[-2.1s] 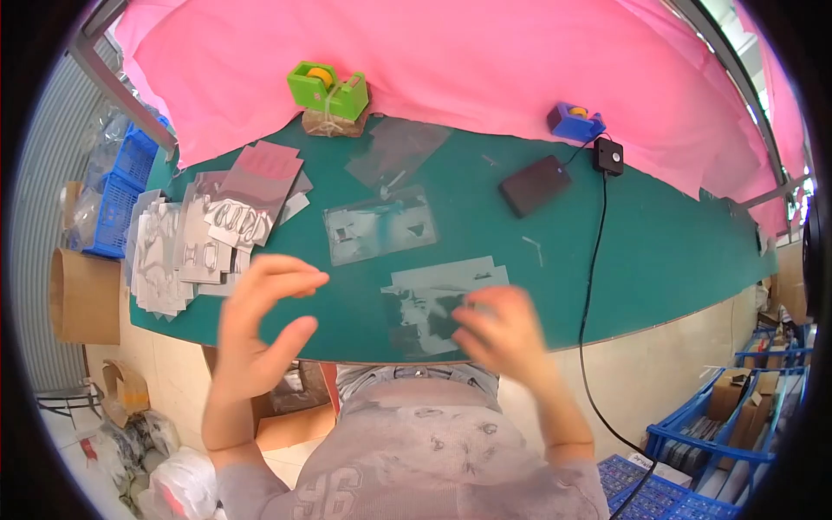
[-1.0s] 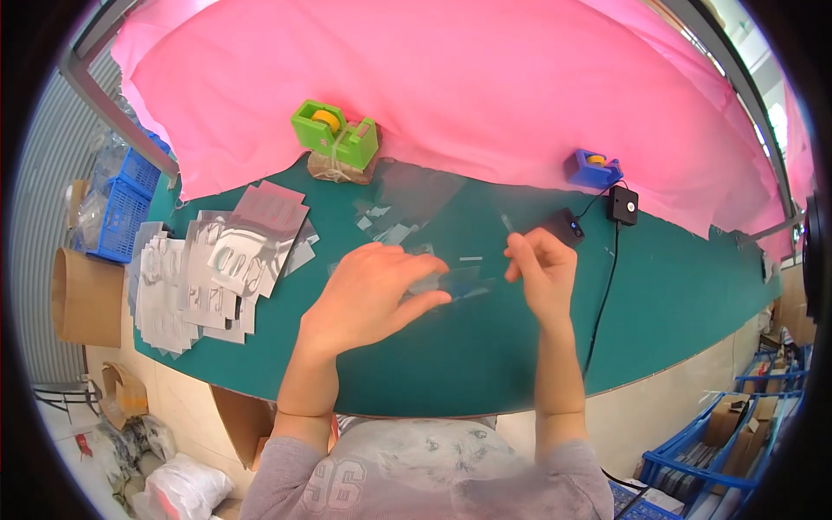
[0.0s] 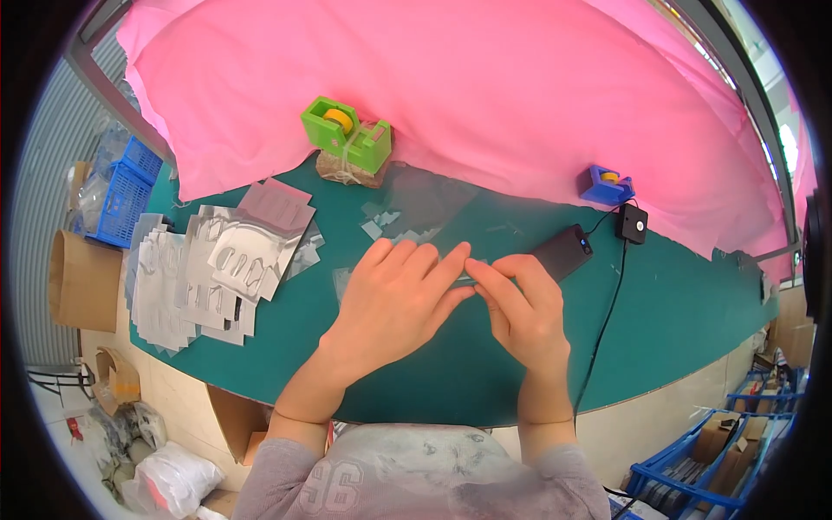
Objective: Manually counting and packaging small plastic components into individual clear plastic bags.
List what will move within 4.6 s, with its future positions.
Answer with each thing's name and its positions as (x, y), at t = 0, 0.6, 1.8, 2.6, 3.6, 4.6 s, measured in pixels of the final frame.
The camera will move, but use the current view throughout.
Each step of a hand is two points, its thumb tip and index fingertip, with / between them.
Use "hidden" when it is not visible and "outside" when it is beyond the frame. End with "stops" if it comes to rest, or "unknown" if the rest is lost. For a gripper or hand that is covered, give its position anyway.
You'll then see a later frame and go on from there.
bunch of clear plastic bags: (458, 283) (456, 288) (465, 290) (453, 292) (420, 312) (462, 315)
left hand: (461, 289)/(469, 246) (454, 300)/(440, 284) (439, 292)/(423, 284) (448, 295)/(445, 292) (463, 316)/(478, 270) (484, 311)/(475, 293)
right hand: (482, 280)/(473, 263) (494, 282)/(491, 275) (509, 273)/(499, 272) (474, 301)/(474, 264) (488, 308)/(487, 286) (515, 293)/(519, 281)

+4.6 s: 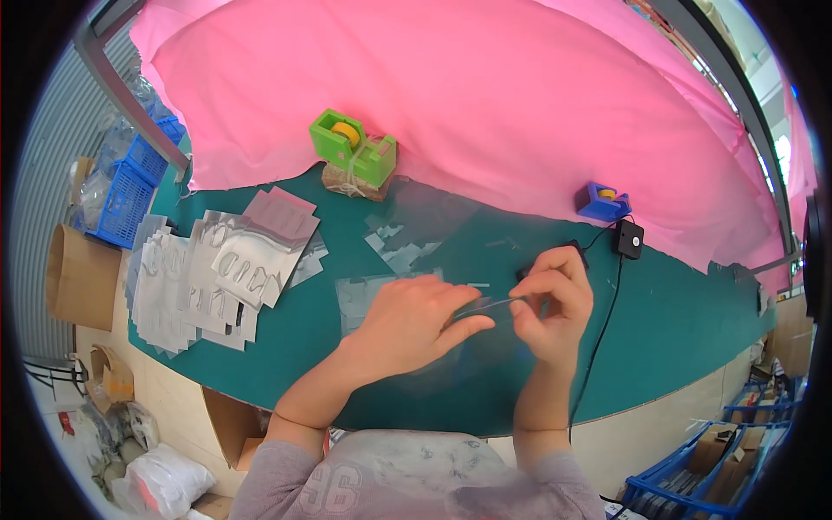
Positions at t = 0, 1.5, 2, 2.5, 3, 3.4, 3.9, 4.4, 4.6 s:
bunch of clear plastic bags: (462, 325) (498, 319) (494, 323) (494, 312) (455, 343) (471, 331) (466, 306) (474, 312) (482, 319)
left hand: (483, 322)/(474, 305) (463, 311)/(451, 308) (451, 312)/(442, 299) (431, 302)/(437, 287) (455, 334)/(481, 265) (468, 310)/(487, 247) (468, 304)/(465, 291) (456, 306)/(447, 293) (455, 305)/(445, 298)
right hand: (514, 305)/(518, 293) (571, 282)/(576, 274) (574, 278)/(574, 270) (574, 274)/(573, 269) (460, 328)/(453, 284) (482, 298)/(485, 263) (475, 287)/(474, 283) (505, 273)/(499, 272) (514, 271)/(508, 269)

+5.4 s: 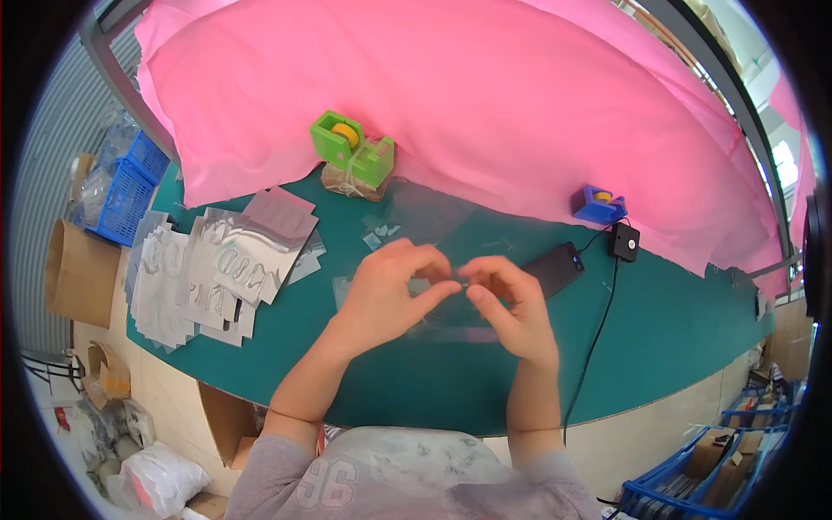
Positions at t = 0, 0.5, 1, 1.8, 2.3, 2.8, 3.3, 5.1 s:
bunch of clear plastic bags: (455, 309) (431, 326) (433, 327) (463, 334) (485, 335) (490, 346) (422, 311) (403, 308)
left hand: (453, 295)/(444, 284) (467, 318)/(476, 271) (467, 311)/(460, 301) (470, 321)/(471, 316) (468, 312)/(458, 309) (454, 341)/(442, 330) (379, 325)/(377, 307) (369, 339)/(374, 336)
right hand: (467, 294)/(460, 276) (479, 310)/(490, 280) (483, 304)/(480, 292) (515, 295)/(517, 285) (551, 291)/(556, 280) (570, 293)/(573, 290) (506, 307)/(502, 300) (390, 293)/(373, 271)

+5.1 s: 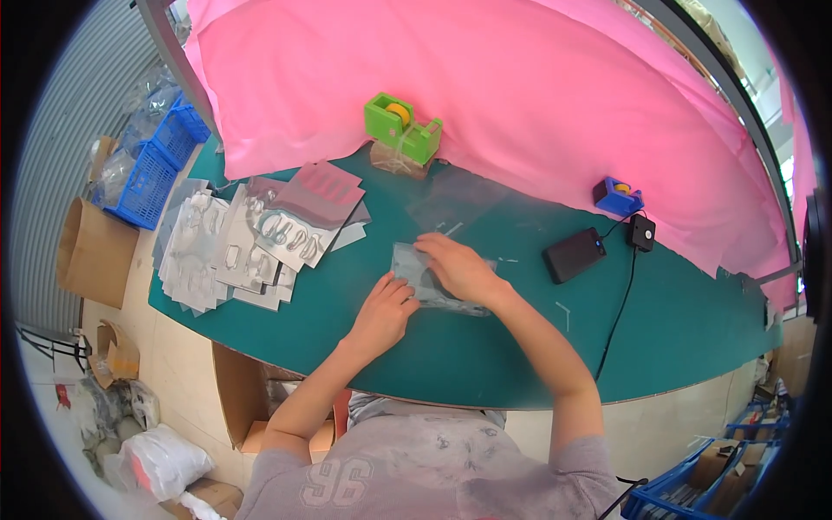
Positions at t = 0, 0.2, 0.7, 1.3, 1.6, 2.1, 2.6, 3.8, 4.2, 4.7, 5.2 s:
bunch of clear plastic bags: (455, 204) (455, 204) (462, 205) (487, 220) (494, 286) (496, 274) (496, 290) (483, 265) (487, 274) (460, 275) (460, 281)
left hand: (407, 309)/(413, 306) (407, 309)/(413, 305) (409, 302)/(409, 295) (491, 265)/(497, 205) (508, 280)/(523, 215) (491, 277)/(500, 247) (496, 287)/(486, 275) (484, 260)/(502, 214) (501, 259)/(505, 210) (497, 279)/(507, 237) (495, 283)/(506, 250)
right hand: (431, 263)/(417, 241) (430, 248)/(421, 241) (470, 227)/(462, 219) (525, 250)/(523, 252) (536, 261)/(532, 265) (503, 277)/(508, 250) (511, 281)/(512, 267) (497, 257)/(492, 236) (512, 246)/(525, 228) (507, 265)/(512, 243) (504, 269)/(514, 257)

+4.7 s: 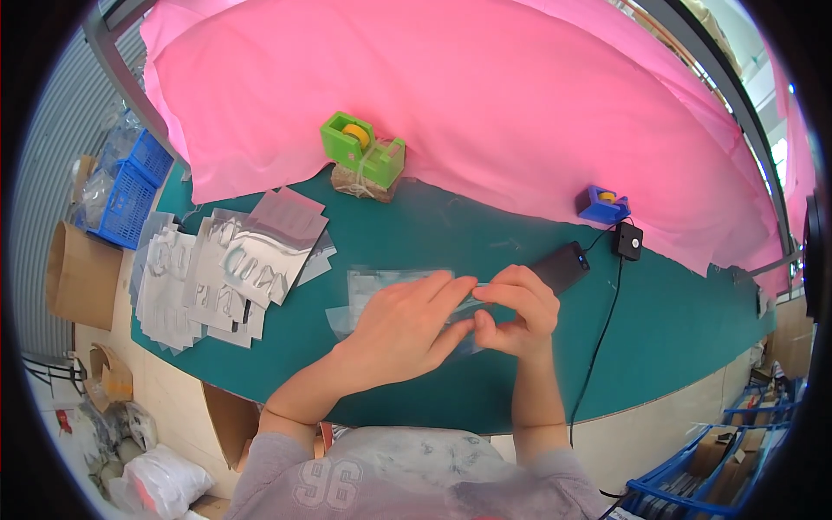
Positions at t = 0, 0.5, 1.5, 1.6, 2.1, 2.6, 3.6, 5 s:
bunch of clear plastic bags: (422, 322) (421, 329) (467, 332) (471, 337) (494, 340) (494, 350) (409, 297) hidden
left hand: (463, 324)/(473, 279) (460, 329)/(472, 293) (467, 322)/(468, 307) (468, 324)/(469, 309) (454, 329)/(458, 313) (432, 348)/(441, 334) (377, 328)/(373, 311) (390, 334)/(389, 321)
right hand: (474, 307)/(478, 288) (469, 315)/(479, 304) (522, 289)/(529, 283) (529, 289)/(535, 282) (556, 287)/(565, 285) (561, 298)/(568, 292) (450, 320)/(452, 316) (404, 258)/(399, 253)

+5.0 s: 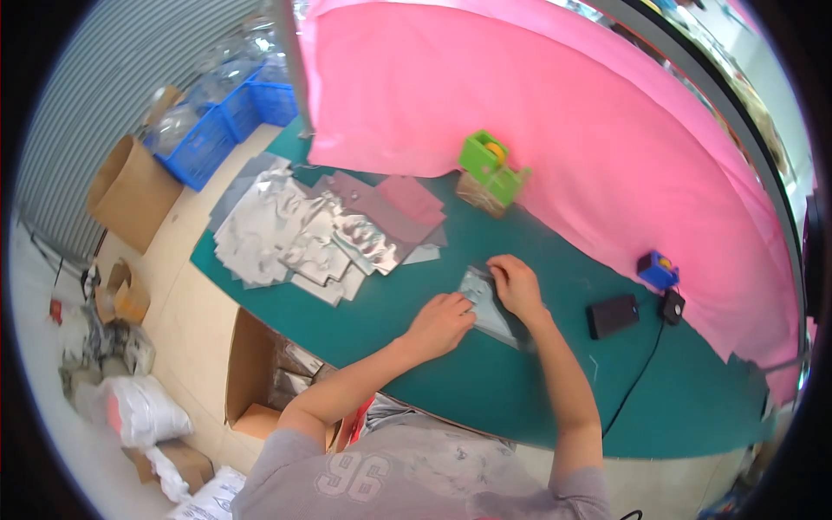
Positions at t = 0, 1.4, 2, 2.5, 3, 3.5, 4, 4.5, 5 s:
neat stack of clear plastic bags: (494, 307) (533, 267) stops
bunch of silver anti-static bags: (390, 224) (385, 220) (456, 289) (503, 341) (507, 360) (502, 359) (505, 366) stops
bunch of silver anti-static bags: (264, 227) (264, 227) (264, 227) (264, 227) (264, 227) (269, 237) (296, 241) (524, 320) (520, 355)
left hand: (466, 331)/(469, 320) (362, 219)/(327, 218) (419, 293)/(420, 259) (471, 347)/(484, 305) (259, 279)/(208, 280) (247, 263)/(234, 262) (248, 265)/(238, 244) (466, 325)/(468, 294) (472, 367)/(459, 330)
right hand: (495, 269)/(493, 263) (418, 249)/(422, 234) (493, 276)/(513, 239) (531, 352)/(537, 327) (548, 351)/(551, 344) (559, 351)/(570, 334) (552, 332)/(556, 313) (561, 339)/(581, 304) (552, 384)/(585, 346)

